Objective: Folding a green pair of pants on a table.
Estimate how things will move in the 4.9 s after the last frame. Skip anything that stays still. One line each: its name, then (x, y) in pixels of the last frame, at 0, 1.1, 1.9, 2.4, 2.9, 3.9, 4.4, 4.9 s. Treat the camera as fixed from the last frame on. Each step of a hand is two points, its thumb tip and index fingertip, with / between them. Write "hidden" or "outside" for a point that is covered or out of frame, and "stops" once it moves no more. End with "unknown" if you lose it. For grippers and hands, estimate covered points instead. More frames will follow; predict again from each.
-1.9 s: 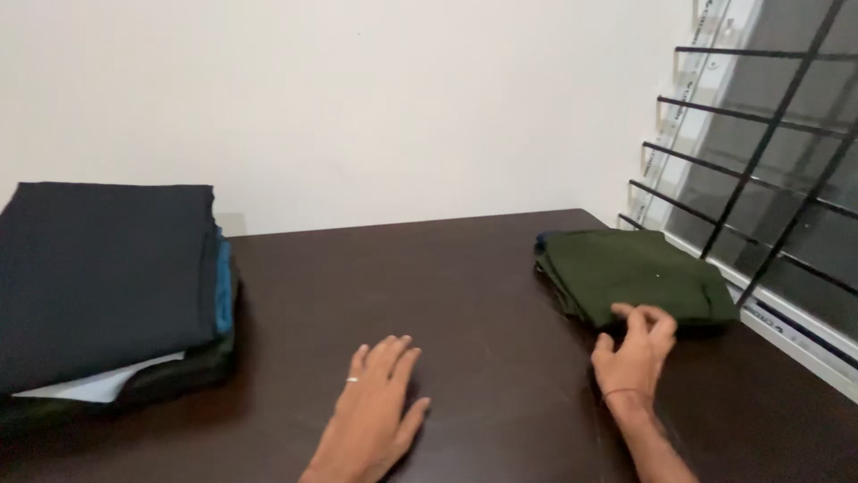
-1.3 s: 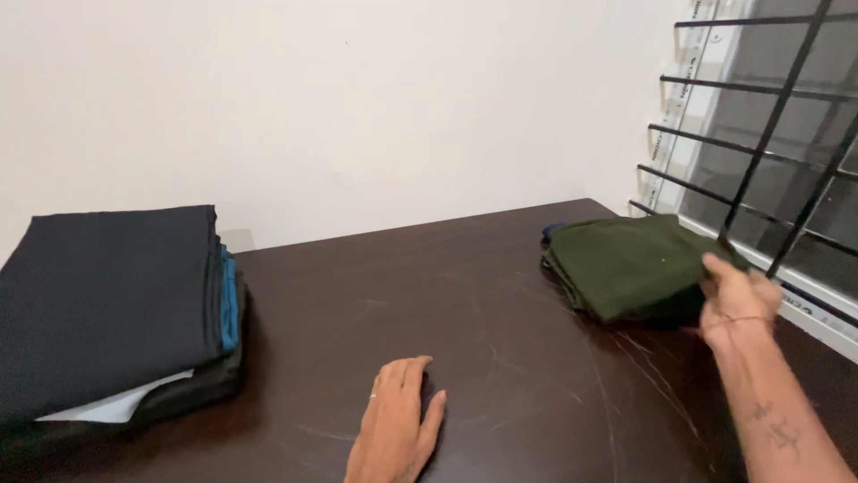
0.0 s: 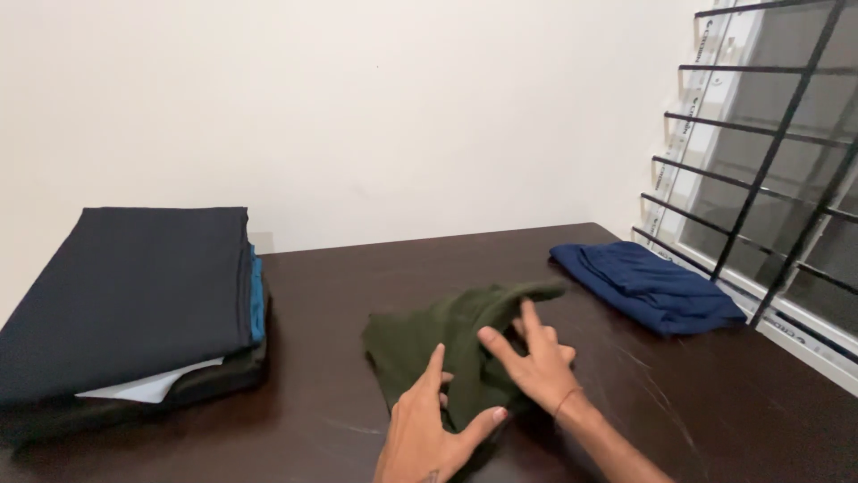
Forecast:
green drawstring pants: (459, 356) (392, 433) (407, 439) (412, 445) (398, 453) (360, 474) stops
left hand: (495, 412)/(434, 345) (242, 463)/(244, 430) (352, 425)/(320, 390) (300, 428)/(279, 407) outside/(192, 469) outside outside outside
right hand: (488, 340)/(530, 301) (456, 398)/(478, 353) (445, 422)/(444, 350) (495, 366)/(490, 359) (525, 426)/(525, 379) (478, 449)/(495, 417) (477, 445)/(492, 419) (491, 431)/(497, 421)

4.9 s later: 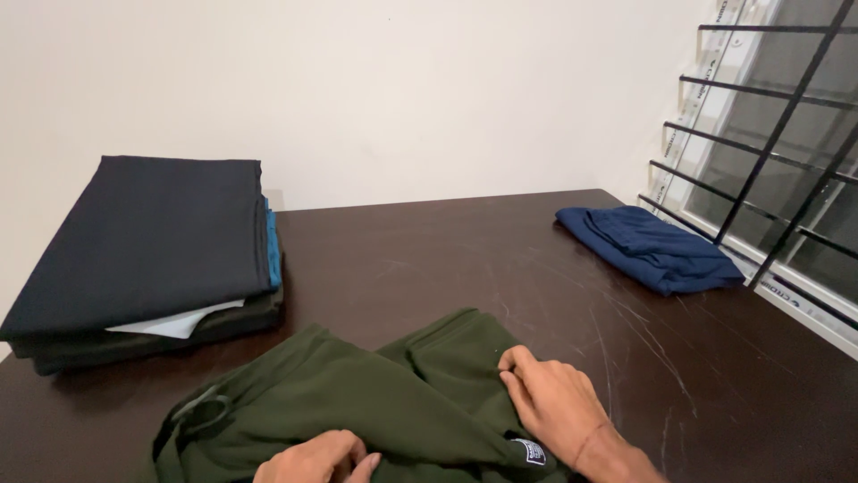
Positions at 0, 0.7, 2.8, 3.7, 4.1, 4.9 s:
green drawstring pants: (378, 409) (435, 409) (452, 419) (446, 442) (461, 428) (423, 439)
left hand: (376, 460)/(352, 460) (372, 467)/(319, 401) (144, 341)/(102, 346) (177, 456)/(159, 405) (228, 426)/(206, 387) outside/(214, 415)
right hand: (504, 375)/(510, 367) (690, 348)/(690, 341) unknown

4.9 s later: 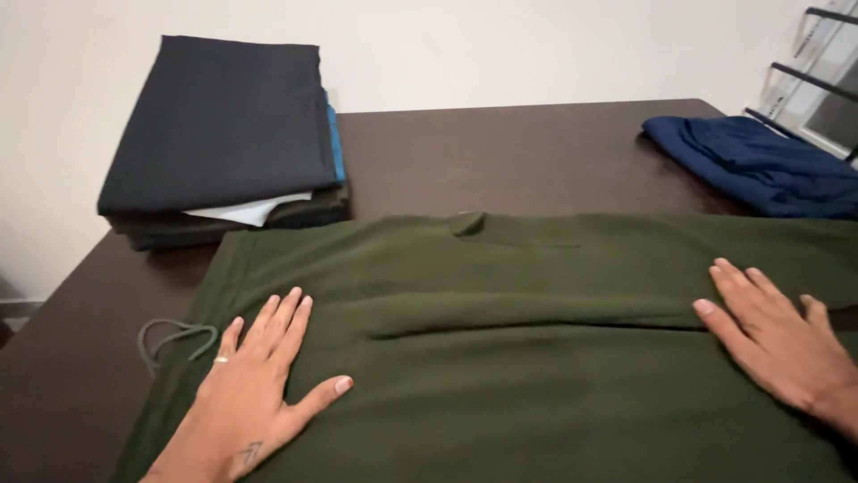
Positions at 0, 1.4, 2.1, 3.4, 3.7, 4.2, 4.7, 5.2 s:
green drawstring pants: (496, 342) (506, 330) (502, 340) (516, 343) (516, 341) (517, 344) (510, 339) (522, 340)
left hand: (340, 379)/(301, 292) (361, 296)/(327, 240) (344, 291)/(307, 240) (378, 289)/(354, 258) (378, 289)/(353, 257) (379, 291)/(352, 255) (340, 279)/(288, 236) (332, 274)/(312, 252)
right hand: (711, 328)/(711, 276) (651, 267)/(662, 231) (775, 261)/(838, 254) (700, 260)/(723, 243) (700, 260)/(725, 239) (700, 260)/(724, 239) (702, 263)/(728, 235) (732, 264)/(754, 239)

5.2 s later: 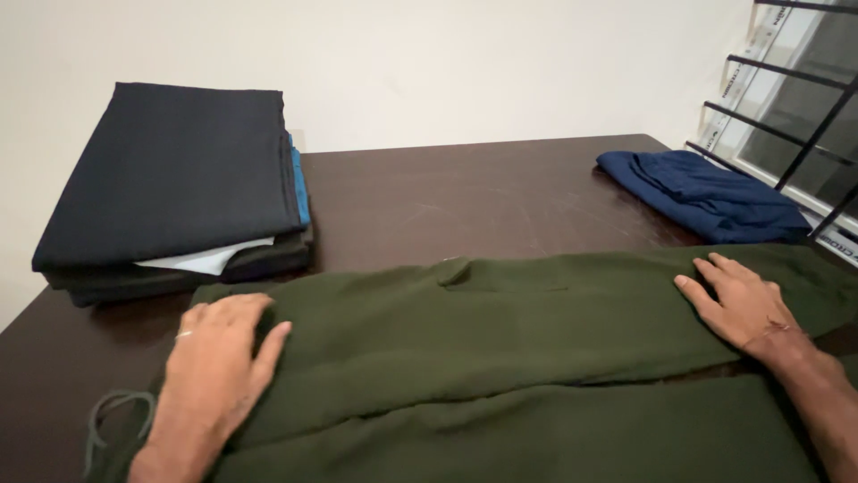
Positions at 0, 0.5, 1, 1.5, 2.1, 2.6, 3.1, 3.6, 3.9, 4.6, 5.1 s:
green drawstring pants: (489, 378) (489, 373) (472, 368) (464, 345) (470, 364) (467, 374) (456, 383) (467, 385) (472, 388) (432, 389) (377, 388)
left hand: (285, 326)/(263, 304) (408, 395)/(396, 342) (399, 365)/(393, 348) (412, 385)/(408, 367) (390, 459)/(391, 461) (401, 406)/(393, 341) (386, 381)/(371, 319) (351, 357)/(312, 310) (328, 392)/(290, 316) (112, 447)/(145, 397) (69, 405)/(99, 391)
right hand: (682, 286)/(699, 261) (631, 305)/(635, 266) (530, 392)/(530, 348) (563, 349)/(527, 336) (576, 346)/(556, 341) (549, 363)/(541, 361) (516, 417)/(523, 404) (654, 304)/(672, 275) (675, 304)/(692, 269) (464, 366)/(454, 346) (144, 422)/(150, 401)

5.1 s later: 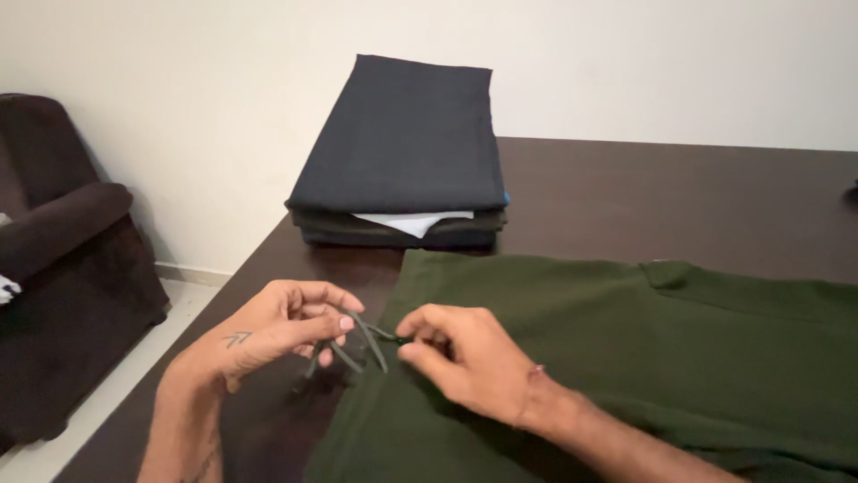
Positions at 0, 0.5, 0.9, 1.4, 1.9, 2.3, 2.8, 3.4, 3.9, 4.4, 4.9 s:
green drawstring pants: (623, 396) (597, 377) (602, 378) (596, 390) (593, 380) (590, 380) (587, 352) (580, 344) (591, 334) (604, 320) (603, 334)
left hand: (351, 322)/(360, 317) (379, 261)/(394, 221) (393, 330)/(413, 299) (400, 337)/(396, 339) (398, 342)/(397, 310) (397, 349)/(389, 306) (387, 365)/(369, 401) (340, 354)/(345, 367) (357, 333)/(377, 300) (375, 372)/(386, 360) (361, 372)/(347, 375)
right hand: (408, 355)/(407, 338) (423, 300)/(413, 316) (471, 252)/(438, 304) (444, 326)/(481, 365) (480, 284)/(479, 314) (464, 252)/(456, 274) (340, 286)/(344, 291) (370, 360)/(367, 315) (421, 358)/(377, 334) (406, 324)/(377, 299) (408, 323)/(368, 303)

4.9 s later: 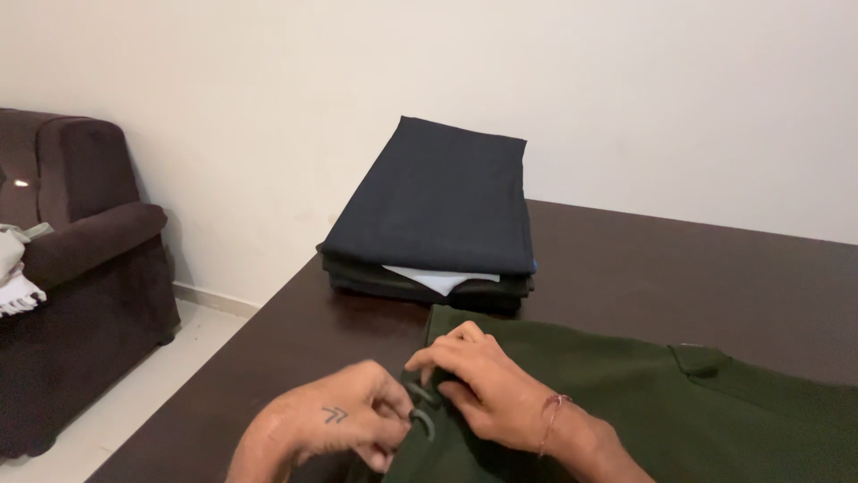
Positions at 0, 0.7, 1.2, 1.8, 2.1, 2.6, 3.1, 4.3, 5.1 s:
green drawstring pants: (650, 423) (665, 460) (650, 460) (649, 463) (655, 462) (653, 476) outside outside outside
left hand: (403, 435)/(389, 436) (431, 448)/(445, 439) (425, 468)/(430, 447) (431, 482)/(425, 464) (386, 479)/(383, 469) outside (372, 471)/(372, 465) outside/(584, 461) outside
right hand: (451, 389)/(415, 365) (456, 368)/(446, 345) (443, 388)/(426, 360) (458, 355)/(458, 362) (443, 371)/(449, 369) (439, 371)/(444, 370) (490, 425)/(491, 400) outside outside

